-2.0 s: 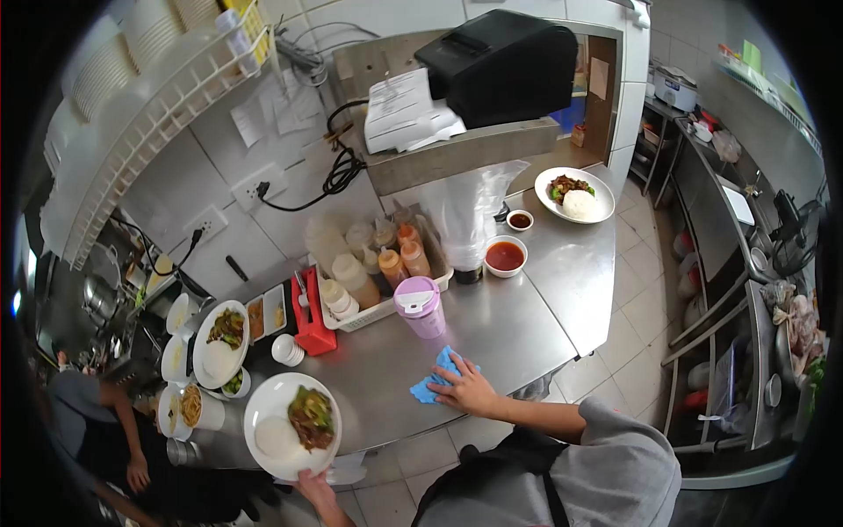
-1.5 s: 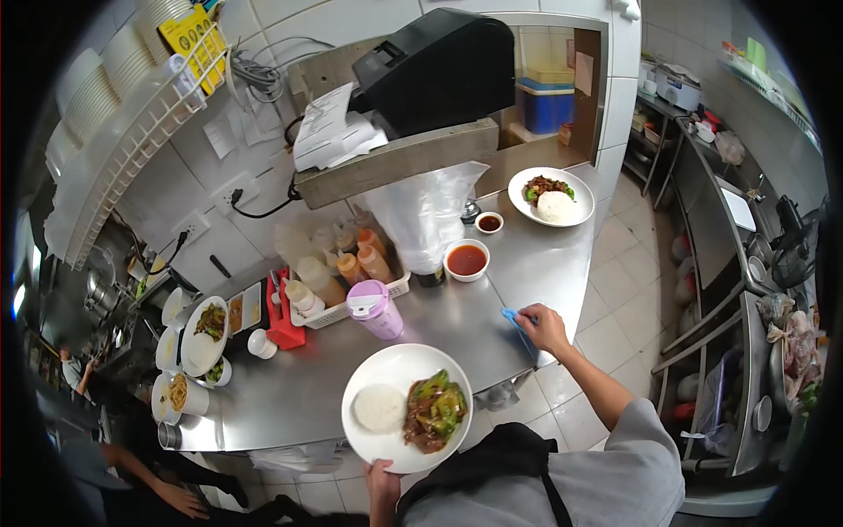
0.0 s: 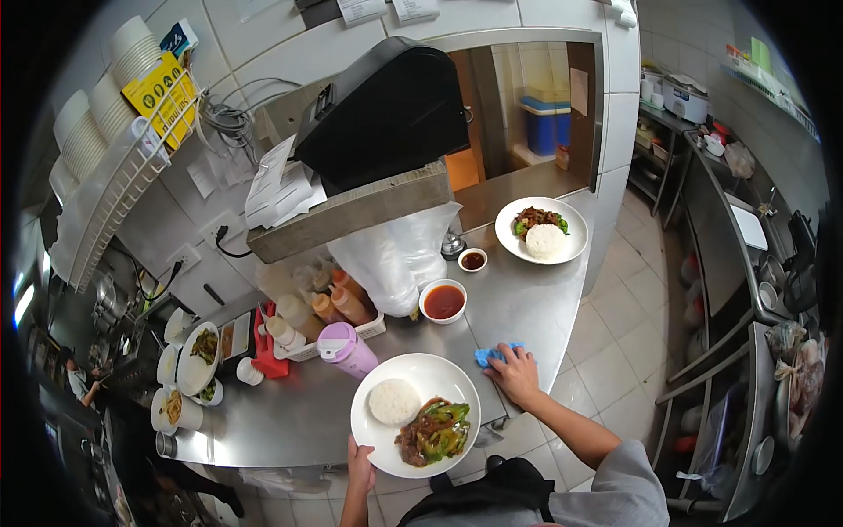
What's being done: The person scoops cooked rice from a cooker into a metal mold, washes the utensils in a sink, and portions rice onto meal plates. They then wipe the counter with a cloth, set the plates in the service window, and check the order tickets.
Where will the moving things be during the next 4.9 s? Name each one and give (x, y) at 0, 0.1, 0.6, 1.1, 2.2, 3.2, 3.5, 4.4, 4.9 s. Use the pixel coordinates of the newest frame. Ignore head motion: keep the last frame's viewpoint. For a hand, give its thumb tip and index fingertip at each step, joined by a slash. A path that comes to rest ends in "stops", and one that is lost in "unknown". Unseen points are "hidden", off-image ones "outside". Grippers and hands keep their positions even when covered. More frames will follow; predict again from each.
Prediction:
white plate of rice, beef and green peppers: (415, 415) (416, 415) (415, 414) (414, 414) (414, 414) (400, 421) (414, 422) (438, 401) (450, 397)
blue cleaning cloth: (495, 354) (496, 354) (496, 353) (496, 353) (497, 354) (385, 362) (397, 364) (517, 399) (466, 459)
left hand: (371, 449)/(363, 427) (371, 449)/(363, 427) (369, 444)/(363, 423) (369, 445)/(362, 422) (367, 444)/(361, 420) (357, 443)/(350, 417) (371, 438)/(365, 410) (408, 437)/(399, 419) (413, 434)/(414, 407)
right hand: (490, 371)/(493, 363) (490, 371)/(493, 363) (492, 370)/(488, 361) (490, 368)/(489, 361) (492, 368)/(487, 363) (388, 370)/(385, 361) (398, 375)/(394, 364) (516, 387)/(512, 382) (490, 449)/(480, 434)

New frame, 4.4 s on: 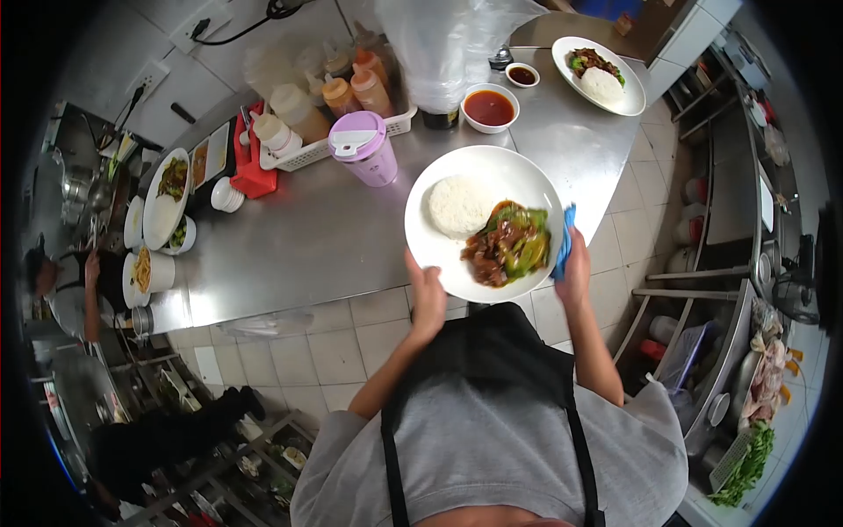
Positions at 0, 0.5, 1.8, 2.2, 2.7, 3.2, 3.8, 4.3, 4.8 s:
white plate of rice, beef and green peppers: (483, 224) (497, 219) (538, 168) (580, 153) (586, 115) (594, 103) stops
white plate of rice, beef and broccoli: (598, 75) (598, 75) (598, 75) (597, 55) (573, 26) (583, 26) stops
white plate of rice and green vegetable stir-fry: (166, 198) (166, 198) (166, 198) (166, 198) (166, 198) (166, 198) (165, 201) (160, 258) (367, 301)
blue cleaning cloth: (565, 241) (496, 301) (432, 214) (432, 214) (432, 214) (431, 215) (420, 198) (441, 217) (512, 181)
left hand: (437, 267)/(424, 243) (446, 264)/(445, 229) (513, 246)/(481, 213) (557, 199)/(532, 171) (576, 147)/(554, 127) (424, 229)/(438, 222) (172, 224)/(174, 211) (172, 314)/(172, 294) (354, 385)/(353, 352)
right hand: (570, 227)/(560, 219) (529, 293)/(518, 272) (614, 115)/(606, 115) (612, 88)/(604, 82) (589, 47)/(583, 42) (511, 168)/(502, 161) (403, 232)/(406, 205) (441, 253)/(436, 229) (523, 215)/(518, 198)

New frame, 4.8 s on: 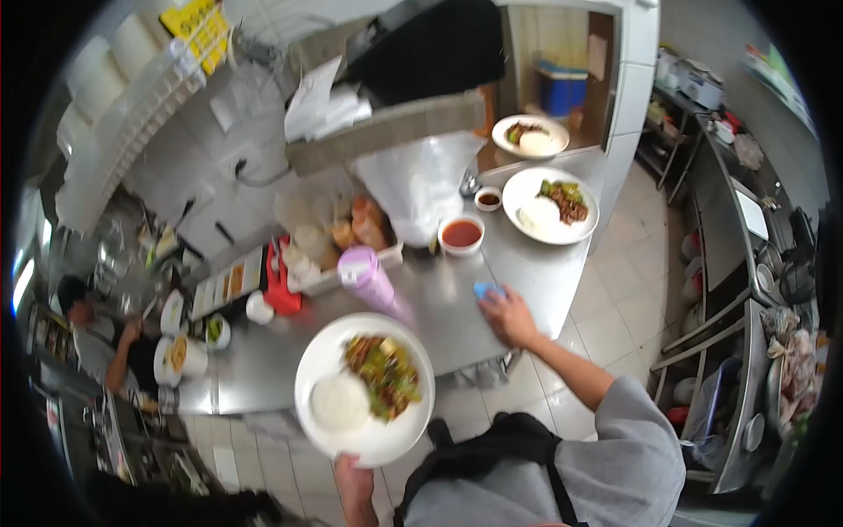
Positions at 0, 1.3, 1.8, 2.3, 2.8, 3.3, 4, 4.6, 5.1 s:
white plate of rice and green vegetable stir-fry: (365, 389) (450, 344) (462, 358) (484, 346) (481, 344) (479, 340) (483, 354) (450, 336) (461, 335)
blue cleaning cloth: (486, 291) (531, 295) (534, 364) (543, 408) (522, 387) (469, 386) (529, 414) (532, 330) (530, 269)
left hand: (352, 454)/(354, 431) (402, 373)/(419, 371) (400, 336)/(404, 342) (428, 369)/(431, 362) (429, 356)/(450, 360) (430, 357)/(448, 356) (437, 388)/(448, 370) (402, 377)/(415, 361) (424, 395)/(427, 377)
right hand: (493, 316)/(486, 303) (520, 283)/(517, 283) (544, 352)/(535, 346) (545, 396)/(542, 390) (501, 409)/(505, 405) (451, 407)/(456, 402) (551, 393)/(546, 378) (526, 304)/(520, 298) (535, 251)/(525, 244)

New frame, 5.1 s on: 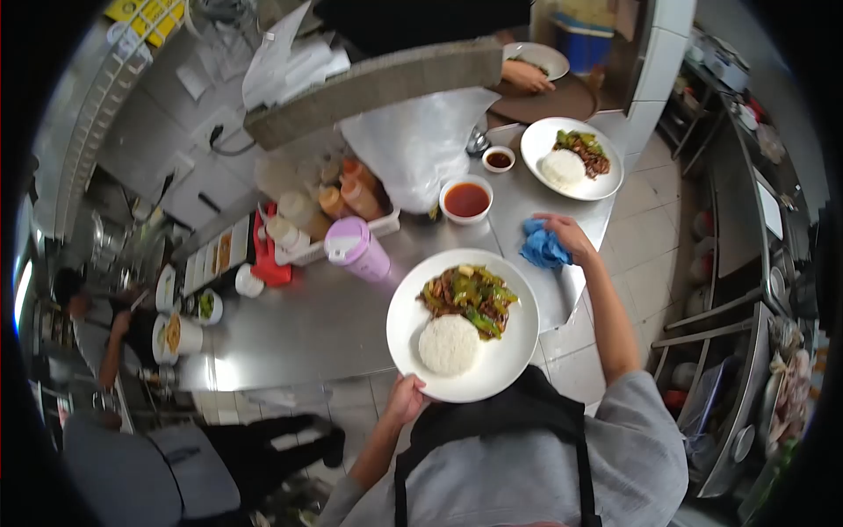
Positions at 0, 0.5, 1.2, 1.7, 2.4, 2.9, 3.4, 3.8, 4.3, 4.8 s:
white plate of rice and green vegetable stir-fry: (462, 324) (477, 316) (552, 265) (564, 236) (560, 192) stops
blue cleaning cloth: (541, 245) (550, 273) (615, 259) (616, 178) (596, 305) (329, 330) (331, 317) stops
long white order ticket: hidden hidden hidden hidden hidden outside outside outside (531, 268) (528, 277)
left hand: (420, 382)/(424, 360) (435, 375)/(434, 354) (503, 312)/(505, 296) (525, 283)/(522, 265) (532, 279)/(518, 268) (342, 343)/(323, 323) (344, 347)/(325, 332) (393, 344)/(380, 332) (516, 300)/(504, 275) (531, 309)/(516, 276)
right hand: (548, 226)/(538, 216) (539, 253)/(522, 249) (609, 230)/(595, 218) (609, 162)/(594, 155) (588, 274)/(578, 281) (546, 264)/(535, 259) (575, 150)/(562, 156) outside (557, 278)/(547, 270) (540, 287)/(535, 284)

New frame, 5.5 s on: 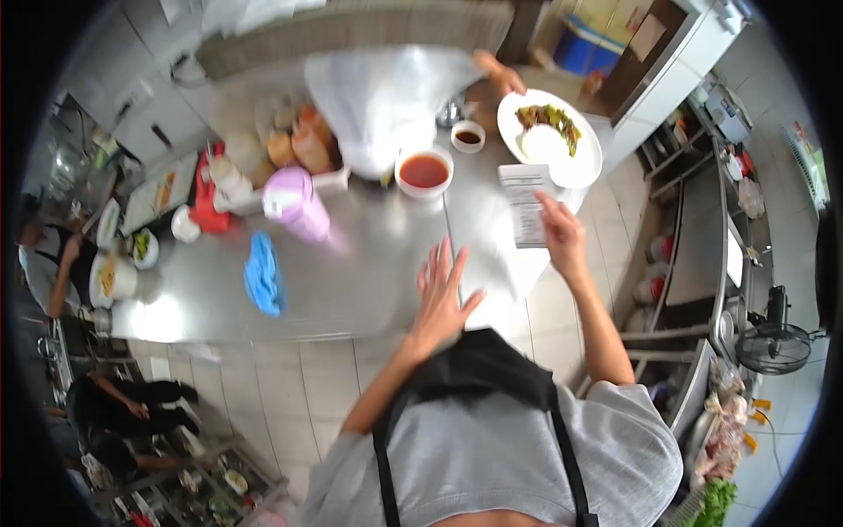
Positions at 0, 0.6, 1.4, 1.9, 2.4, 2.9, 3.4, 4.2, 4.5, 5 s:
pink-edged order ticket: hidden hidden hidden hidden (582, 11) (528, 189) (530, 193) (549, 127) hidden hidden
left hand: (482, 296)/(463, 250) (484, 274)/(452, 248) (484, 268)/(442, 244) (483, 266)/(442, 243) unknown

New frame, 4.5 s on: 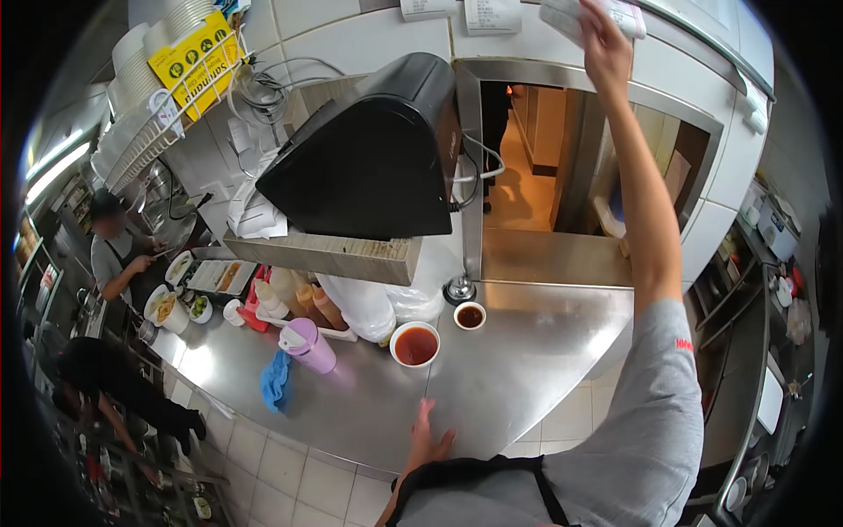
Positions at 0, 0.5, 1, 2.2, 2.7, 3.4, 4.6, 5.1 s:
pink-edged order ticket: (569, 18) (544, 0) hidden hidden hidden (546, 5) stops
white order ticket: (428, 8) (428, 8) hidden (486, 388) (545, 286) (480, 17) (513, 347) (423, 24)
left hand: (454, 431)/(424, 401) (431, 430)/(391, 403) (439, 429)/(432, 410) (485, 417)/(481, 385) (482, 411)/(468, 374) (435, 427)/(423, 405) (496, 403)/(494, 369) (440, 426)/(410, 395)
right hand: (584, 27)/(581, 12) outside (503, 14)/(507, 6) (510, 398)/(506, 390) (563, 303)/(551, 284) (499, 19)/outside (531, 346)/(534, 318) (433, 12)/outside

